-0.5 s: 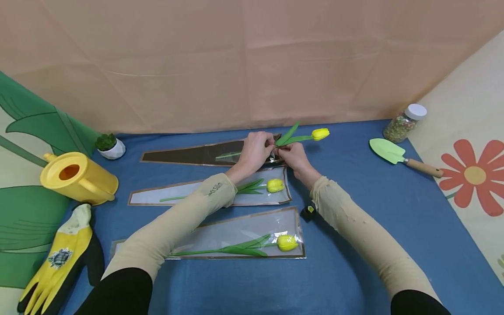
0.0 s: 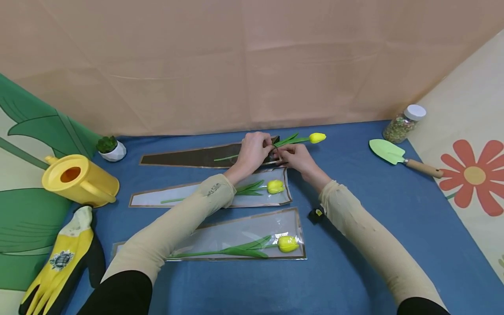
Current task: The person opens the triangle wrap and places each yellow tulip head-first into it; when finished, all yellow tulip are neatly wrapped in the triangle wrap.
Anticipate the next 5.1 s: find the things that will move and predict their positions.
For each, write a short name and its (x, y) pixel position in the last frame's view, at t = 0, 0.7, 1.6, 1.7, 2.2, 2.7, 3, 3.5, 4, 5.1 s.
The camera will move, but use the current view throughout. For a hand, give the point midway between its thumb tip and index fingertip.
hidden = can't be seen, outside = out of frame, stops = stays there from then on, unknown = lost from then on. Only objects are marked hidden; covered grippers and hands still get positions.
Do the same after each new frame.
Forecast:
yellow tulip with green stem: (278, 145) (279, 148) (278, 148) (278, 149) (278, 148) (278, 148) (277, 147) (274, 147) (269, 149) (255, 148)
right hand: (274, 151) (306, 140) (303, 145) (303, 145) (299, 144) (298, 143) (296, 141) (291, 143) (285, 144) (275, 146)

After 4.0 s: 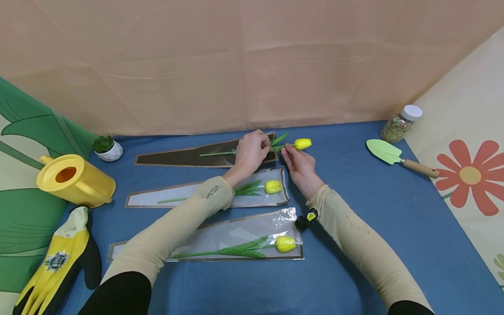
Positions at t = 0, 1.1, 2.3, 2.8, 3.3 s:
yellow tulip with green stem: (267, 149) (253, 148) (248, 151) (240, 151) (232, 151)
right hand: (283, 144) (273, 146) (291, 146) (286, 146) (275, 147)

